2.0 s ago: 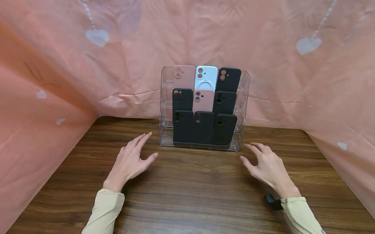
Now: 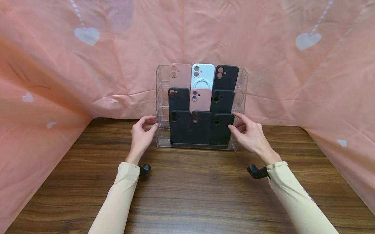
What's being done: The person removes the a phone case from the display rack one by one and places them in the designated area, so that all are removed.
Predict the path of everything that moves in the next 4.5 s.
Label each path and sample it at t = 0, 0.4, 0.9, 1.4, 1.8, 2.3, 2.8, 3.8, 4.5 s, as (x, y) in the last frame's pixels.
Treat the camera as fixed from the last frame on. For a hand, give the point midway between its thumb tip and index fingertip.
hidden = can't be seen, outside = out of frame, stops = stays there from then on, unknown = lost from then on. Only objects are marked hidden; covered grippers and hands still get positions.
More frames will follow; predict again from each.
black phone case: (221, 129) (221, 131) (221, 132) (222, 129) (224, 124) (222, 130) (213, 142) (197, 164) (189, 169)
right hand: (235, 120) (235, 124) (235, 125) (236, 121) (240, 117) (238, 122) (229, 132) (209, 150) (202, 153)

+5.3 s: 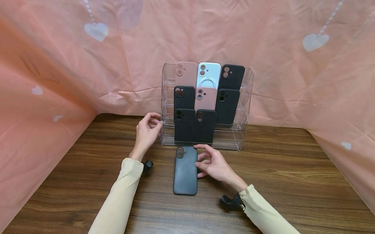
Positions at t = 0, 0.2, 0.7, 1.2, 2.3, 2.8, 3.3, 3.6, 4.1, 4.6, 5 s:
right hand: (197, 156) (195, 158) (192, 161) (191, 161) (189, 160) (189, 161) (198, 152) (207, 142) (218, 127) (219, 123) (218, 124)

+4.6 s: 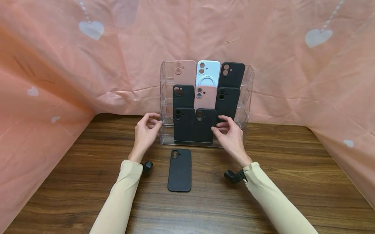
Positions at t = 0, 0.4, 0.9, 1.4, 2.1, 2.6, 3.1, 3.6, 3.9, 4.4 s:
black phone case: (205, 125) (205, 127) (205, 128) (205, 128) (209, 125) (209, 136) (211, 145) (211, 152) (211, 157) (210, 163)
right hand: (219, 122) (218, 123) (218, 127) (219, 126) (225, 125) (224, 135) (227, 136) (227, 141) (225, 145) (222, 150)

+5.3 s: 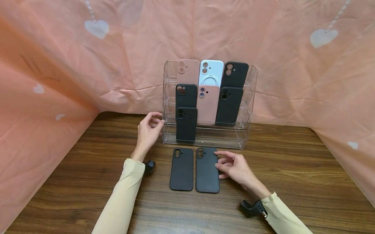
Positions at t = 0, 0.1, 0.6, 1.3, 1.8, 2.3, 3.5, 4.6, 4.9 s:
right hand: (219, 159) (218, 160) (217, 160) (216, 162) (218, 157) (220, 146) (212, 128) (203, 121) (201, 121)

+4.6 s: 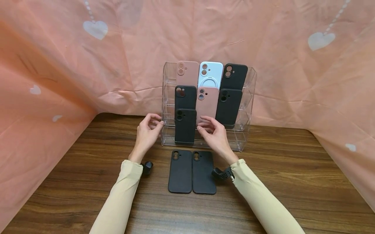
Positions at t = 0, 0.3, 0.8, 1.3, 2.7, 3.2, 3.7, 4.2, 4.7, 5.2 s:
black phone case: (186, 126) (186, 126) (185, 126) (186, 126) (195, 124) (202, 127) (209, 130) (215, 135) (218, 142) (224, 149)
right hand: (202, 122) (200, 123) (197, 125) (198, 126) (209, 122) (217, 123) (224, 126) (230, 130) (234, 137) (240, 144)

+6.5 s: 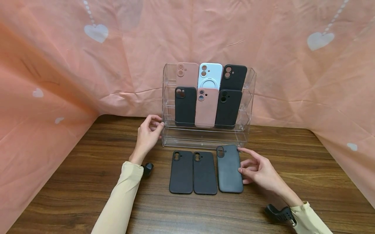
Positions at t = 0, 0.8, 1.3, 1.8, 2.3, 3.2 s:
right hand: (242, 160) (237, 167) (233, 168) (233, 169) (236, 160) (248, 127)

